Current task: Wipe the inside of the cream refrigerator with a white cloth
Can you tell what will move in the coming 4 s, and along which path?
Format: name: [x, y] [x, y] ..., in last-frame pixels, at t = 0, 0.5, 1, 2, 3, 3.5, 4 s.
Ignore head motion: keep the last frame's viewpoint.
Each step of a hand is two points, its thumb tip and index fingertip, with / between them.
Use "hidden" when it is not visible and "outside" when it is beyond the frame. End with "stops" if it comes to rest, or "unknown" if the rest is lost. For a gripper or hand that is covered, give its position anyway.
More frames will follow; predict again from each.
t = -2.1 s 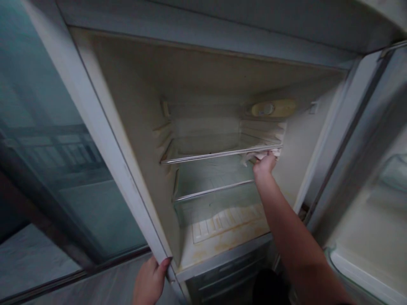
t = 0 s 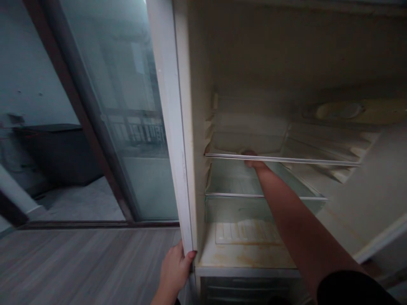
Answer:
white cloth: [245, 154] [211, 172] [213, 187] [210, 249] [304, 217] [364, 197] [404, 156]
left hand: [193, 247]/[193, 251] [191, 244]/[191, 249] [192, 243]/[192, 246] [191, 242]/[192, 243] stops
right hand: [239, 150]/[241, 151] [213, 176]/[209, 180] [209, 189]/[210, 185] [216, 262]/[209, 240] unknown

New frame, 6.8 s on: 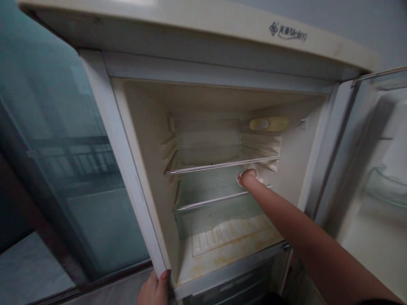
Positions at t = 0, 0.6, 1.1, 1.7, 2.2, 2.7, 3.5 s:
white cloth: hidden [237, 182] [191, 196] [190, 200] [188, 206] [192, 203] [187, 199]

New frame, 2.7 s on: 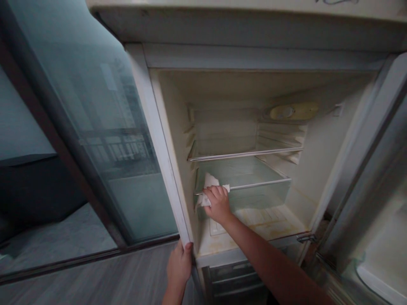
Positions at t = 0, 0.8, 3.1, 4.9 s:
white cloth: [210, 188] [205, 184] [243, 213] [274, 256]
clear plastic crisper drawer: [242, 192] [242, 192] [240, 193] [254, 227]
right hand: [206, 202]/[202, 192] [198, 190]/[205, 186] [248, 212]/[246, 203] [285, 251]/[273, 243]

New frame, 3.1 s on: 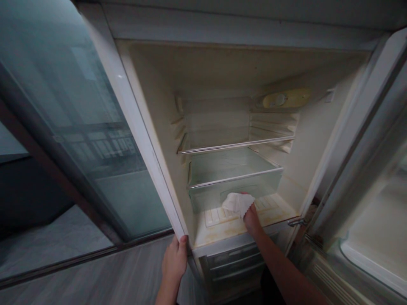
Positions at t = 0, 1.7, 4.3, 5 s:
white cloth: [237, 203] [267, 242] [257, 203] [210, 245]
clear plastic crisper drawer: [233, 185] [247, 215] [242, 221] [242, 221]
right hand: [242, 203]/[240, 194] [277, 237]/[266, 230] [233, 194]/[235, 187] [210, 247]/[204, 242]

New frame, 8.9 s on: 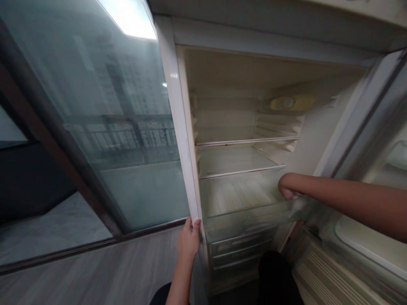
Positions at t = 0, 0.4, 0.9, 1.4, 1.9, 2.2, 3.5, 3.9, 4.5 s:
white cloth: [298, 202] [260, 213] [224, 224] [239, 196] [212, 191] [206, 192] [207, 205] [276, 194] hidden
clear plastic crisper drawer: [249, 206] [249, 206] [254, 203] [245, 184] [244, 178] stops
right hand: [277, 194]/[279, 192] [245, 217]/[252, 220] [242, 237]/[233, 223] [251, 209]/[242, 195] [222, 200]/[218, 191] [212, 198]/[211, 191] [206, 219]/[202, 212] [276, 205]/[273, 198] unknown

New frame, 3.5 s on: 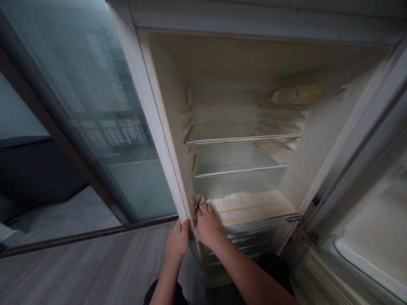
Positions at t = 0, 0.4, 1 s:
white cloth: [200, 204] [275, 196] hidden
right hand: [198, 219]/[195, 211] [273, 207]/[271, 199] unknown

